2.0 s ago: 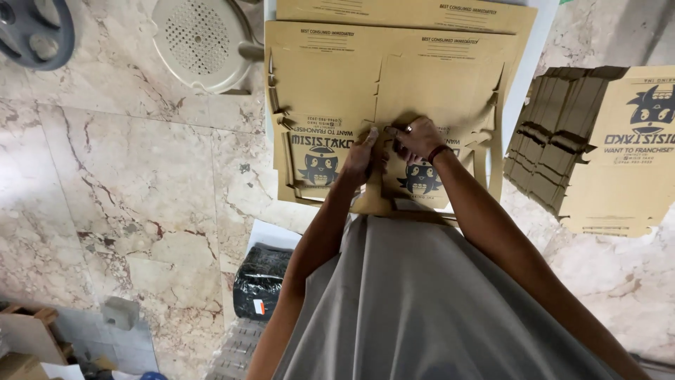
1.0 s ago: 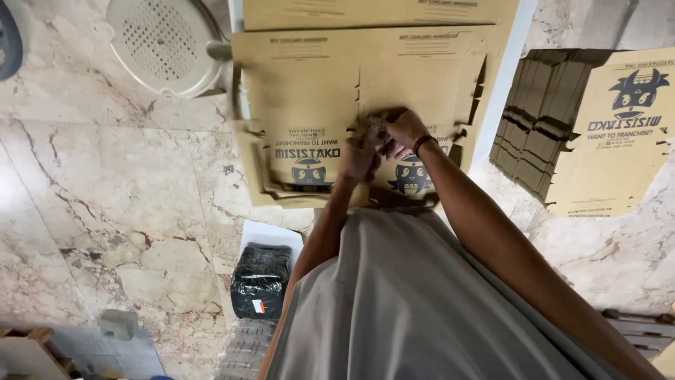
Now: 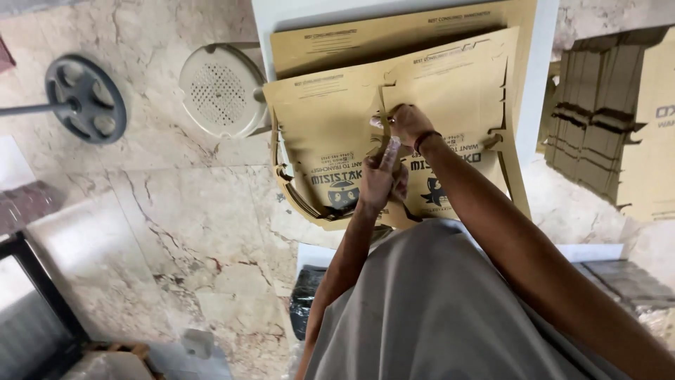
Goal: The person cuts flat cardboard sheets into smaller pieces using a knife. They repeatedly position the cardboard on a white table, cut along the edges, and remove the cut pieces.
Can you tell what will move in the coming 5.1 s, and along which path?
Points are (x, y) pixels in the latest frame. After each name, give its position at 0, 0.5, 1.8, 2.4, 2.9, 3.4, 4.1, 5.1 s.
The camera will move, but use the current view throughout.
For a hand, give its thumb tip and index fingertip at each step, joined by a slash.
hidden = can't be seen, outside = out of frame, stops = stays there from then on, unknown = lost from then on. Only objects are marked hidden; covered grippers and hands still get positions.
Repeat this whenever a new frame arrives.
die-cut printed cardboard sheets: (390, 132) (391, 124) (368, 170) (350, 174) (393, 143) (390, 141) (387, 124) (399, 135)
left hand: (395, 135)/(404, 174) (414, 149)/(415, 166) (331, 111)/(325, 85) (291, 184)/(292, 174) (382, 215)/(379, 205) (294, 210)/(285, 199) (480, 190)/(470, 143) (475, 194)/(482, 148)
right hand: (390, 125)/(397, 127) (378, 115)/(379, 117) (381, 226)/(384, 219) (400, 186)/(415, 163) (537, 190)/(557, 178) (484, 217)/(483, 211) (479, 206)/(478, 204) (487, 208)/(485, 205)

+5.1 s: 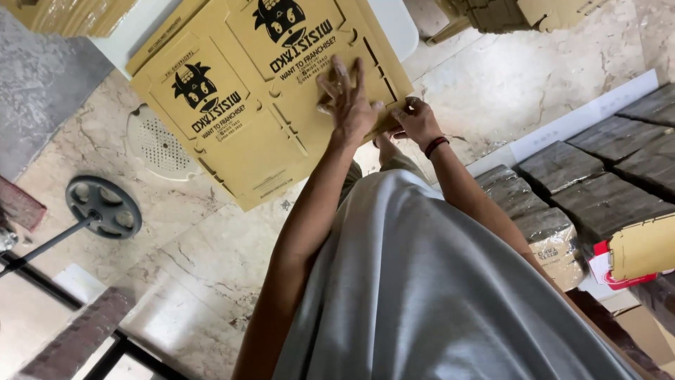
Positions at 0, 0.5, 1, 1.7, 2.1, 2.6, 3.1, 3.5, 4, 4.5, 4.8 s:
die-cut printed cardboard sheets: (269, 90) (265, 88) (268, 87) (270, 90) (274, 91) (277, 97) (276, 96) (285, 103) (284, 101) stops
left hand: (381, 104)/(353, 56) (372, 115)/(356, 61) (375, 118)/(355, 62) (350, 113)/(360, 67) (309, 127)/(358, 119) (315, 129)/(354, 122) (309, 130)/(351, 114) (306, 127)/(353, 119) (317, 141)/(355, 119) (318, 138)/(354, 111) (309, 124)/(352, 112)
right hand: (393, 109)/(394, 107) (389, 111)/(388, 109) (382, 106)/(390, 130) (402, 108)/(391, 125) (340, 141)/(339, 154) (332, 141)/(329, 154) (312, 156)/(312, 166) (323, 152)/(321, 164) (322, 151)/(320, 159) (322, 143)/(317, 145) (321, 144)/(320, 168)

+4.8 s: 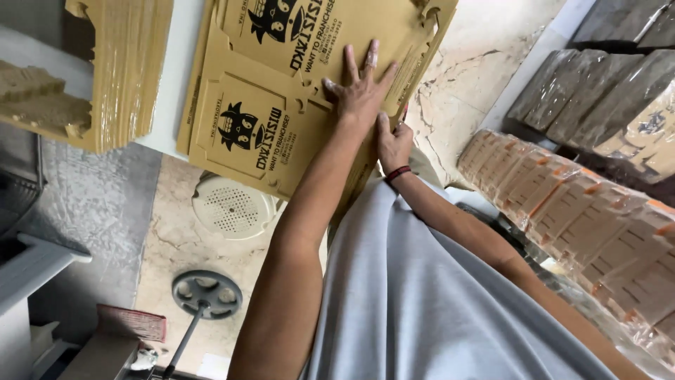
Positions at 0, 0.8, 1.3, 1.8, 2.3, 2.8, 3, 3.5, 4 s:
die-cut printed cardboard sheets: (314, 97) (297, 83) (296, 82) (289, 85) (283, 86) (301, 93) (298, 87) stops
cut-out cardboard box blanks: hidden (355, 3) outside outside outside hidden hidden outside outside
left hand: (359, 96)/(397, 57) (392, 14)/(365, 14) outside (332, 12)/(350, 31) (314, 24)/(338, 44) outside outside outside outside
right hand: (381, 109)/(392, 134) outside (467, 14)/(457, 12) (410, 29)/(410, 47) outside outside outside outside outside

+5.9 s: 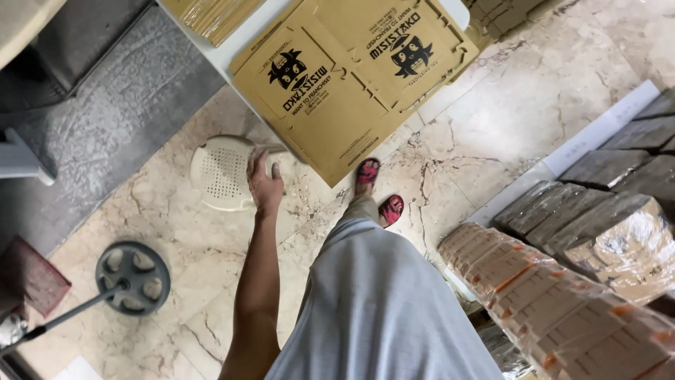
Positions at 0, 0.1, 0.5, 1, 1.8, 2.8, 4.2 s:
die-cut printed cardboard sheets: (353, 74) (353, 74) (353, 74) (340, 66) (345, 71) (348, 84) (344, 88)
left hand: (278, 162)/(270, 147) (280, 164)/(272, 150) (332, 164)/(334, 148) (313, 146)/(318, 127) (349, 125)/(328, 96) (380, 125)/(347, 94) (356, 133)/(348, 95)

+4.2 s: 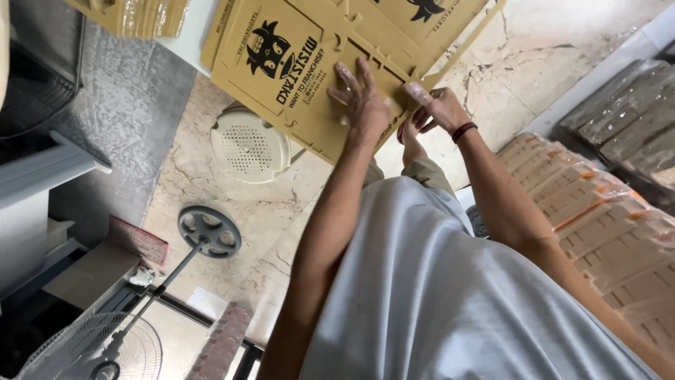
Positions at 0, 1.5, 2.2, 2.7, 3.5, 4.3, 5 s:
die-cut printed cardboard sheets: (350, 40) (321, 80) (326, 75) (319, 64) (331, 34) (337, 25) (290, 23)
left hand: (378, 109)/(357, 59) (335, 146)/(373, 118) (332, 138)/(376, 117) (342, 146)/(379, 118) (353, 147)/(370, 117) (286, 116)/(236, 98) (267, 115)/(229, 105)
right hand: (405, 90)/(411, 120) (342, 171)/(349, 173) (351, 161)/(343, 176) (352, 162)/(368, 151) (352, 159)/(342, 173) (342, 43)/outside (331, 32)/(306, 1)

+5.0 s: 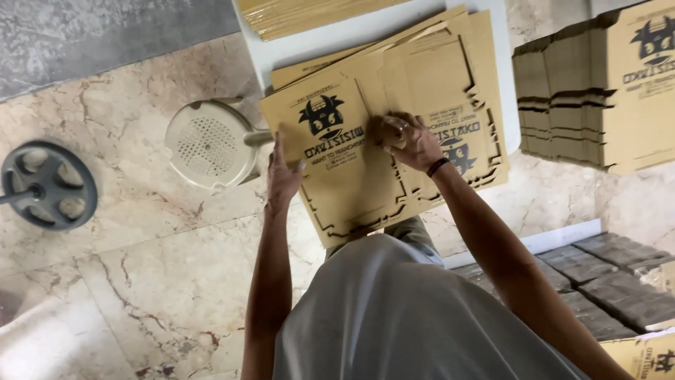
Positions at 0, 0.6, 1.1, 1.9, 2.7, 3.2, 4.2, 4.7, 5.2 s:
die-cut printed cardboard sheets: (382, 129) (388, 137) (389, 133) (394, 132) (397, 128) (392, 129) (409, 135) (396, 139) (396, 140)
left hand: (305, 162)/(279, 132) (301, 148)/(267, 132) (298, 146)/(276, 131) (292, 138)/(280, 131) (280, 137)/(279, 137) (335, 198)/(311, 191) (296, 189)/(292, 177) (305, 205)/(303, 199) (300, 199)/(296, 191)
right hand: (388, 147)/(387, 118) (441, 48)/(441, 27) (426, 40)/(426, 28) (423, 38)/(418, 33) (420, 29)/(425, 28) (524, 104)/(522, 104) (566, 84)/(568, 82) (518, 121)/(522, 114) (529, 108)/(536, 104)

